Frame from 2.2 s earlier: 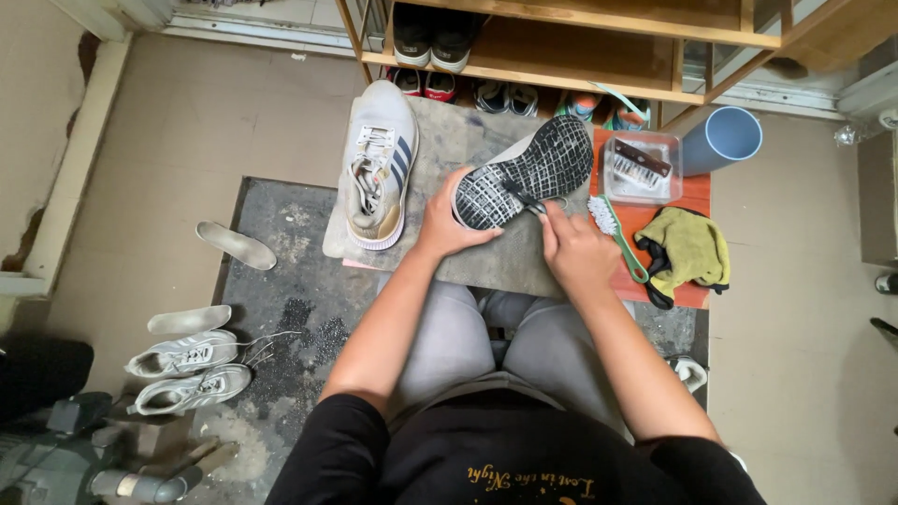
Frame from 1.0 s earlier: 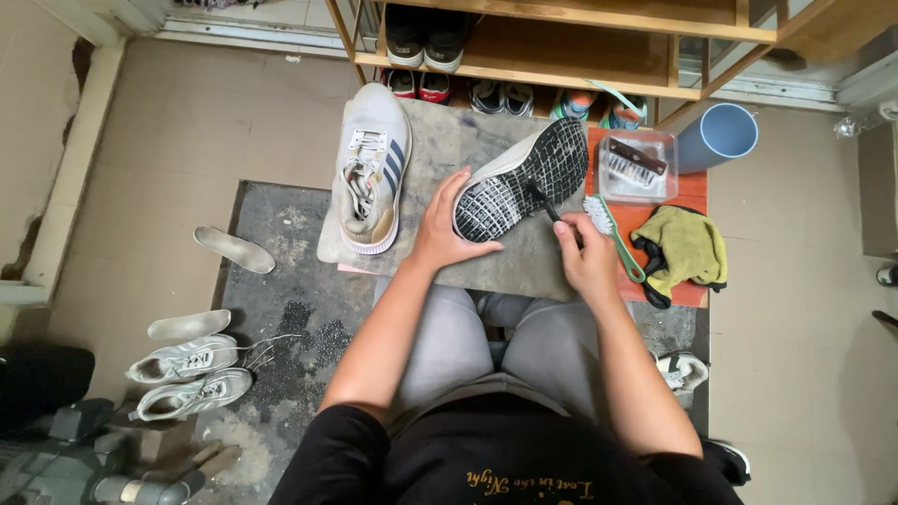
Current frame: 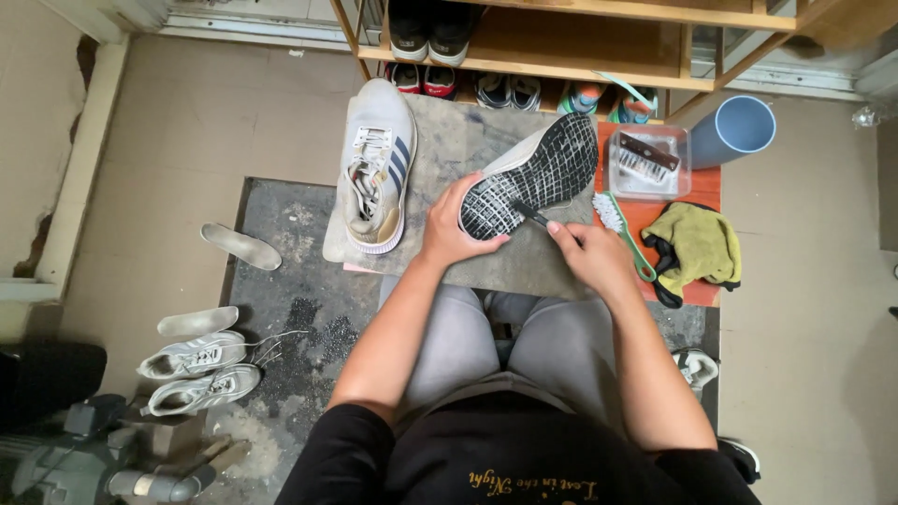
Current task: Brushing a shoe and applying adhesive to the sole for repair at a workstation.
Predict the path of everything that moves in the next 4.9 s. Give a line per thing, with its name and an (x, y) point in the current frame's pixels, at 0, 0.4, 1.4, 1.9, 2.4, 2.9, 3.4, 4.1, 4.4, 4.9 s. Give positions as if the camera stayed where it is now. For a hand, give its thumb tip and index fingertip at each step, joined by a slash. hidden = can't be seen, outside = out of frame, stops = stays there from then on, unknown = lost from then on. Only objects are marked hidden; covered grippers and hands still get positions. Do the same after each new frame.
small black brush: (536, 217) (535, 206) (531, 186) (532, 168) (539, 164) (546, 167) (553, 182) (556, 153) (571, 198) (575, 198)
right hand: (551, 225)/(560, 253) (548, 216)/(550, 239) (542, 198)/(536, 219) (545, 179)/(539, 203) (550, 175)/(546, 204) (555, 180)/(553, 207) (563, 193)/(562, 217) (563, 164)/(562, 188) (578, 208)/(580, 233) (585, 209)/(585, 233)

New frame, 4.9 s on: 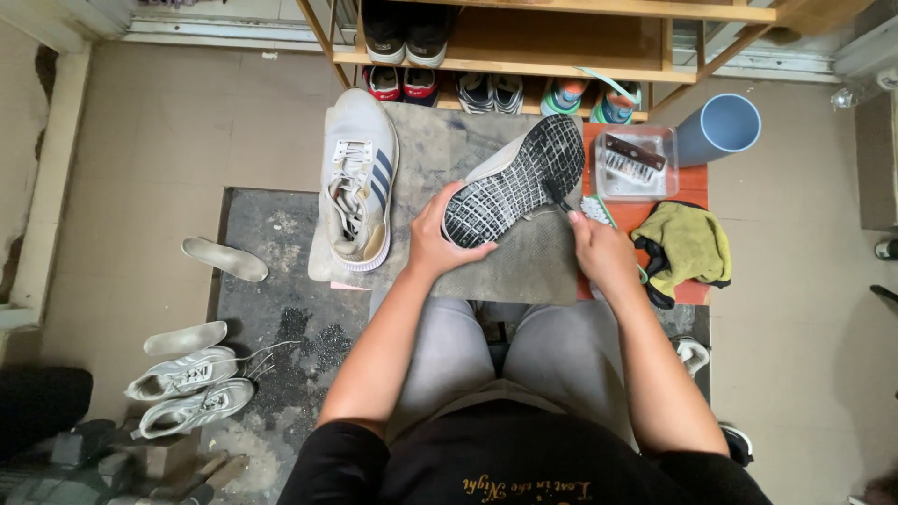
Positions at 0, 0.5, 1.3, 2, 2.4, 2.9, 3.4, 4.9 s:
grey sneaker with black treaded sole: (512, 180) (514, 180) (514, 182) (507, 209) (500, 205) stops
small black brush: (563, 203) (555, 166) (570, 206) (612, 226) (630, 199) (633, 188) (579, 216) (566, 231)
left hand: (494, 247)/(459, 185) (492, 248)/(458, 187) (493, 249)/(460, 186) (477, 268)/(449, 202) (498, 255)/(487, 181) (500, 251)/(490, 187) (519, 252)/(496, 185) (519, 247)/(493, 184)
right hand: (573, 216)/(574, 238) (560, 178)/(562, 205) (580, 216)/(578, 238) (610, 253)/(610, 248) (635, 227)/(640, 216) (651, 206)/(647, 200) (599, 235)/(592, 219) (586, 260)/(578, 243)

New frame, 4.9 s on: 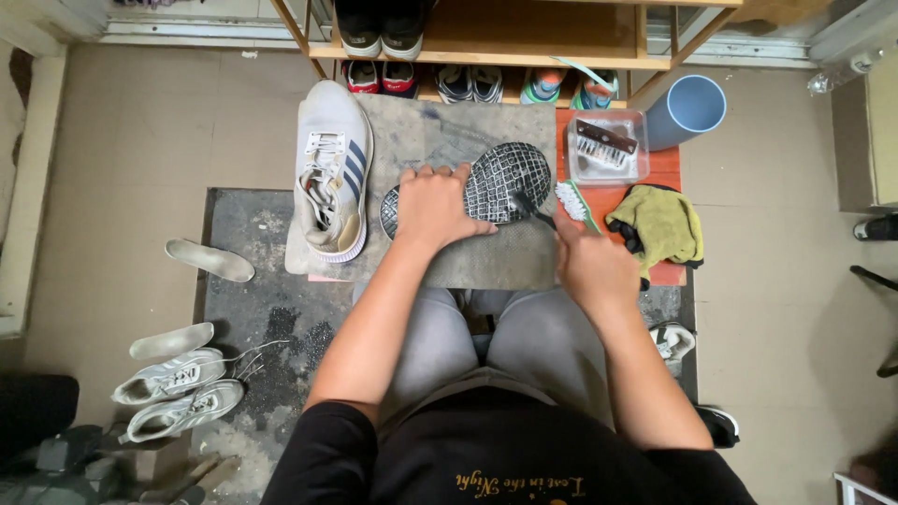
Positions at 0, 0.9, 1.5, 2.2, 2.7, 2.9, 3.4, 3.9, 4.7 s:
small black brush: (539, 213) (515, 164) (517, 159) (543, 196) (547, 181) (553, 198) (559, 197) (566, 202) (587, 204)
right hand: (559, 242)/(552, 225) (539, 194)/(529, 170) (548, 196)/(532, 163) (570, 226)/(557, 203) (563, 207)/(558, 186) (583, 228)/(568, 206) (586, 218)/(573, 204) (596, 216)/(586, 216) (587, 221)/(595, 212)

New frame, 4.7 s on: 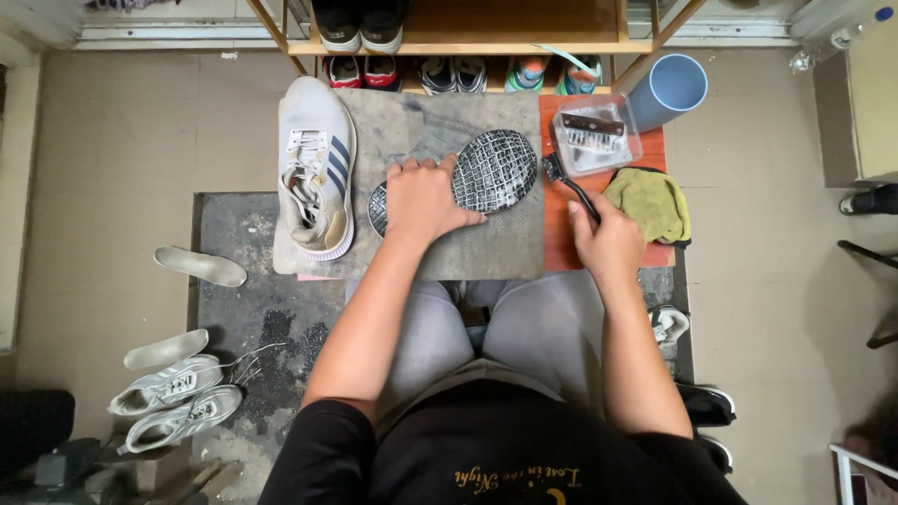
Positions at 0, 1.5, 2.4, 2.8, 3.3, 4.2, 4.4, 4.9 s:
small black brush: (574, 189) (544, 199) (550, 189) (517, 200) (533, 179) (489, 194) (536, 166) (485, 186)
right hand: (574, 207)/(582, 198) (561, 217)/(563, 209) (563, 207)/(566, 204) (536, 221)/(538, 211) (547, 202)/(553, 196) (507, 217)/(511, 211) (551, 183)/(557, 191) (506, 201)/(511, 202)

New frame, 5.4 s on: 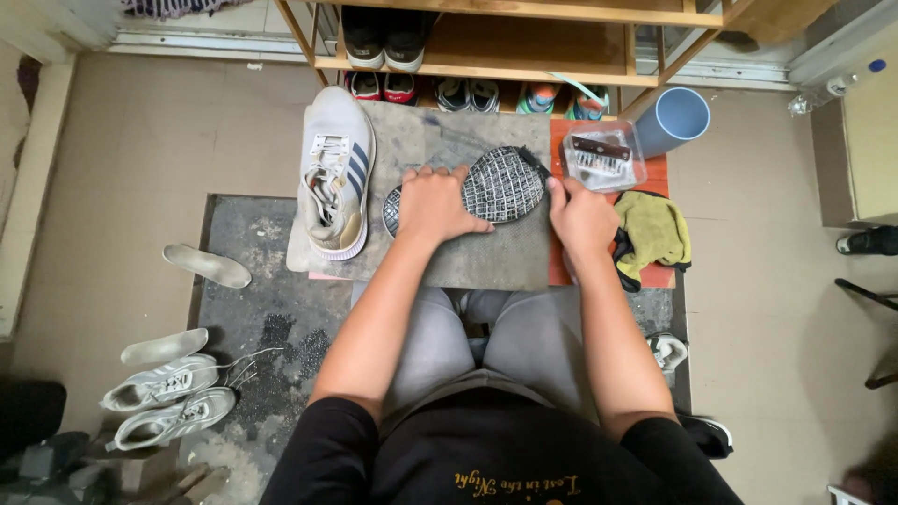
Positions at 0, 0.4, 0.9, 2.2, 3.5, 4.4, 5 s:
small black brush: (539, 168) (523, 168) (514, 171) (493, 200) (464, 214) (476, 205) (450, 223)
left hand: (491, 228)/(464, 170) (490, 230)/(463, 172) (491, 230)/(464, 173) (490, 228)/(463, 172) (449, 244)/(416, 180) (453, 238)/(415, 206) (454, 254)/(388, 204)
right hand: (553, 184)/(559, 190) (532, 183)/(540, 191) (527, 190)/(534, 198) (510, 219)/(517, 220) (482, 228)/(496, 232) (486, 203)/(502, 202) (461, 225)/(479, 225)

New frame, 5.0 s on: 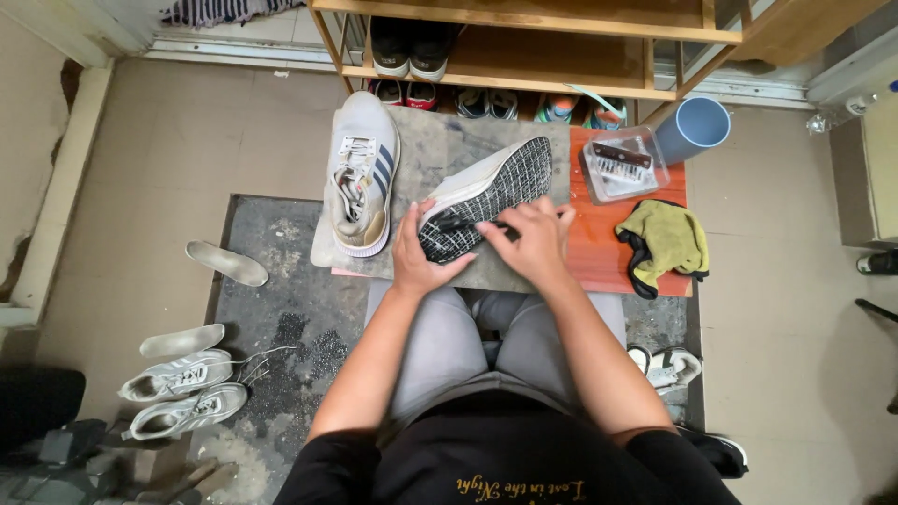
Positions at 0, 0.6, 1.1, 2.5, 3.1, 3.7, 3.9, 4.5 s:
grey sneaker with black treaded sole: (485, 198) (488, 196) (484, 179) stops
small black brush: (470, 224) (531, 206) (492, 242) (511, 208) (501, 216) (498, 220) (504, 208) (483, 220)
left hand: (474, 254)/(413, 203) (469, 239)/(448, 208) (473, 246)/(454, 215) (469, 248)/(459, 217) (469, 245)/(458, 214) (469, 246)/(456, 214) (469, 244)/(456, 213) (468, 246)/(434, 208)
right hand: (482, 226)/(499, 227) (543, 208)/(551, 217) (502, 233)/(516, 235) (504, 208)/(537, 206) (489, 211)/(524, 204) (483, 218)/(519, 206) (496, 205)/(531, 195) (474, 217)/(506, 205)

